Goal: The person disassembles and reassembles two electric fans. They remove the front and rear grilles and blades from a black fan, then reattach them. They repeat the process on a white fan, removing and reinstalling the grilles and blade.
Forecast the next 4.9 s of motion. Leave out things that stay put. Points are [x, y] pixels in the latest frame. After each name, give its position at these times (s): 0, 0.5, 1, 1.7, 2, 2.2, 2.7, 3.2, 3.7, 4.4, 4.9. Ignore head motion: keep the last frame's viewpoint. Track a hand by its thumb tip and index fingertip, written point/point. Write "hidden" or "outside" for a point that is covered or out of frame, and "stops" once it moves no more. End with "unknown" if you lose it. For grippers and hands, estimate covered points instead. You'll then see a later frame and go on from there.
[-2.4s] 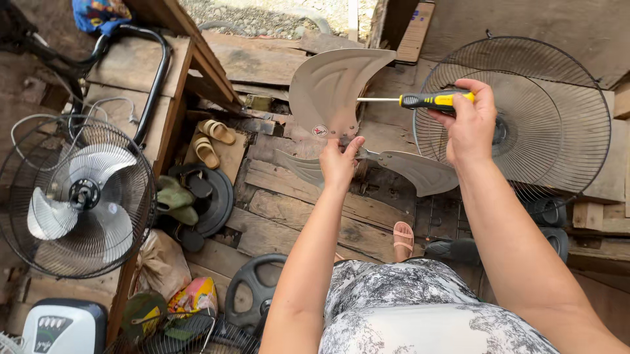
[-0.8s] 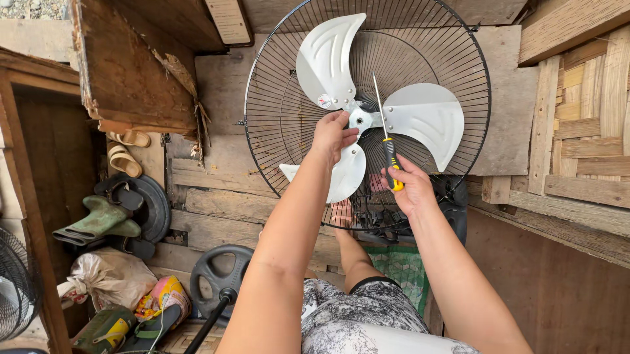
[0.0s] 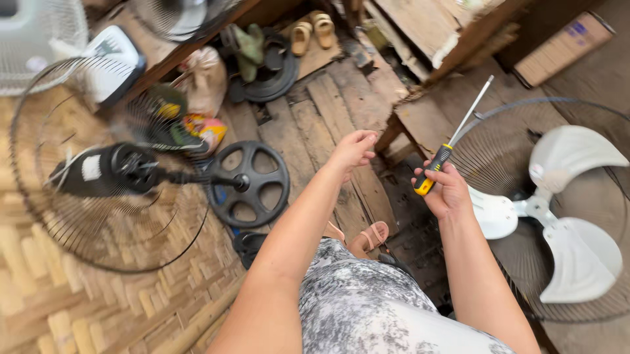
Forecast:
yellow and black screwdriver: [446, 150] [231, 159] outside [47, 53] [167, 41] [180, 37] [186, 37] hidden hidden hidden hidden
black wire rear fan grille: [113, 167] [113, 167] [113, 167] [112, 194] [96, 197] [91, 198] [92, 211] [97, 210] [65, 212] [63, 212] [71, 214]
left hand: [371, 139]/[375, 137] [219, 169]/[226, 171] [140, 197]/[143, 193] [133, 197]/[145, 196] [121, 202]/[133, 207] [122, 202]/[134, 209] [125, 216]/[137, 221] [123, 212]/[143, 212] [129, 201]/[155, 202] [105, 200]/[135, 195] [110, 209]/[140, 196]
right hand: [427, 174]/[433, 161] [242, 186]/[237, 173] [50, 137]/[36, 114] [101, 76]/[101, 66] [191, 61]/[193, 57] [202, 56]/[202, 53] [215, 48]/[203, 33] [78, 52]/[74, 41] outside outside outside

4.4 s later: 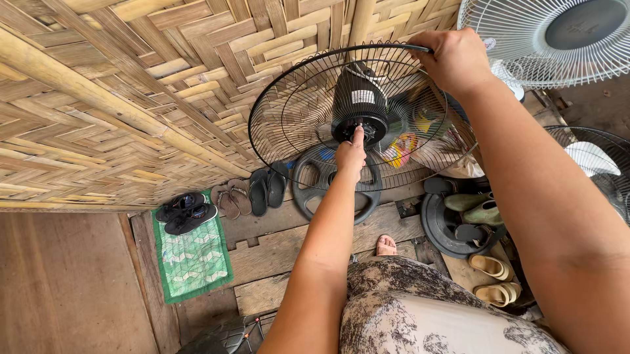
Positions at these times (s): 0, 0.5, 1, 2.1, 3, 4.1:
left hand: [360, 126]/[363, 150] [349, 126]/[359, 146] [354, 121]/[347, 142] [361, 121]/[344, 134] [361, 133]/[335, 130] [348, 130]/[355, 152]
right hand: [412, 50]/[415, 43] [409, 44]/[410, 38] [414, 49]/[420, 37] [432, 70]/[449, 34] [418, 85]/[438, 46] [420, 93]/[438, 48]

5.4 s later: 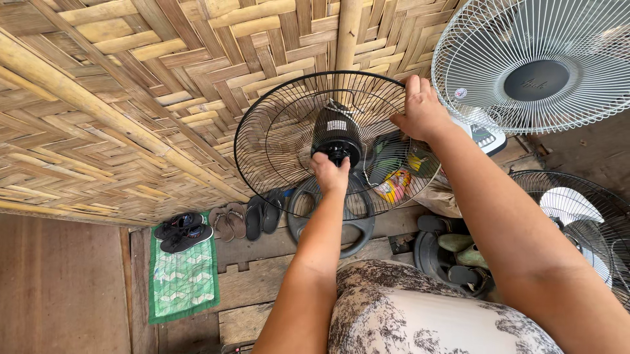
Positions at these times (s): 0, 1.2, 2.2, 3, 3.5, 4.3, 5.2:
left hand: [348, 156]/[324, 155] [353, 167]/[332, 151] [336, 152]/[317, 158] [323, 158]/[321, 162] [345, 168]/[328, 151] [321, 162]/[331, 164] [324, 167]/[341, 171]
right hand: [393, 121]/[408, 85] [395, 118]/[407, 84] [402, 93]/[405, 86] [402, 98]/[402, 87] [402, 100]/[401, 88] [397, 95]/[398, 88] [394, 95]/[395, 88]

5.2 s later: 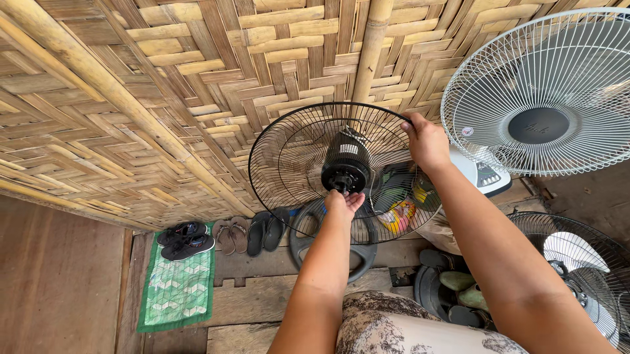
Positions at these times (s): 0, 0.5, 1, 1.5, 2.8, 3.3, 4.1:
black wire rear fan grille: [345, 175] [339, 178] [338, 197] [367, 221] outside outside outside
black plastic grille lock nut: [343, 184] [339, 187] [338, 203] [369, 227] outside outside outside
left hand: [332, 185]/[347, 191] [333, 180]/[328, 189] [338, 197]/[331, 209] [367, 218]/[354, 227] outside outside outside
right hand: [403, 123]/[404, 116] [397, 123]/[399, 119] [398, 146]/[400, 140] [451, 198]/[454, 191] outside outside outside

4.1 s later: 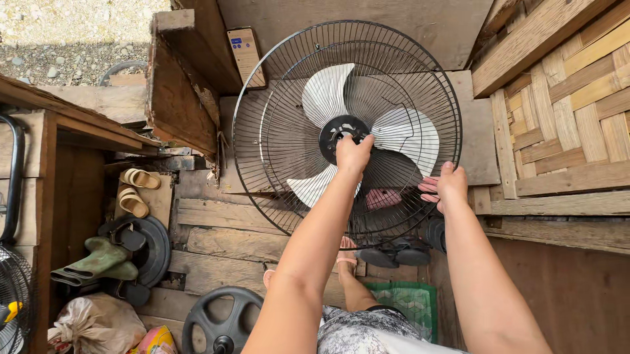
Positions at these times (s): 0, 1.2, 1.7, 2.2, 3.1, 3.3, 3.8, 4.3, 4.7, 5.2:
black wire rear fan grille: [345, 138] [351, 111] [361, 121] [361, 121] [361, 121] [361, 121] hidden hidden hidden hidden
black plastic grille lock nut: [349, 136] [346, 104] [352, 105] [337, 120] [333, 222] [333, 222] hidden hidden hidden hidden
left hand: [372, 136]/[352, 135] [345, 114]/[330, 106] [352, 125]/[338, 106] [348, 140]/[334, 119] [215, 294]/[212, 284] outside/[181, 352] outside outside outside outside
right hand: [449, 162]/[443, 168] [448, 132]/[469, 121] [430, 136]/[462, 110] [364, 151]/[374, 119] [215, 294]/[209, 279] outside outside outside outside outside

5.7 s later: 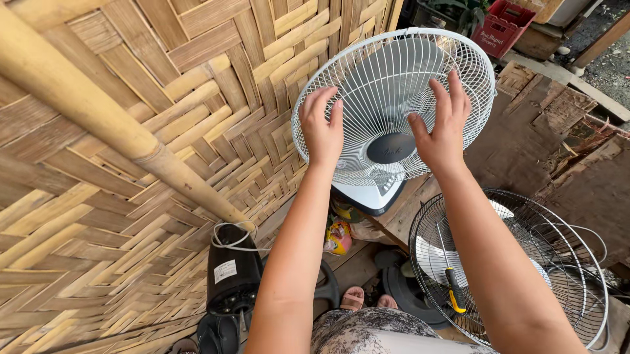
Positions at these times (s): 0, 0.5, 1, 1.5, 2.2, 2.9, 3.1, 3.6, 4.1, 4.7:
left hand: [339, 103]/[334, 91] [365, 92]/[353, 71] [468, 68]/[468, 52] [459, 89]/[467, 58] [416, 87]/[421, 66] [307, 113]/[309, 119] [305, 115]/[307, 120] [302, 132]/[299, 133] [299, 146]/[297, 126] [297, 134]/[297, 125]
right hand: [411, 116]/[432, 82] [451, 81]/[485, 56] [472, 73]/[468, 67] [469, 64]/[464, 71] [421, 77]/[420, 49] [335, 137]/[314, 116] [339, 139]/[316, 121] [328, 142]/[307, 120] [329, 142]/[305, 128] [333, 149]/[308, 132]

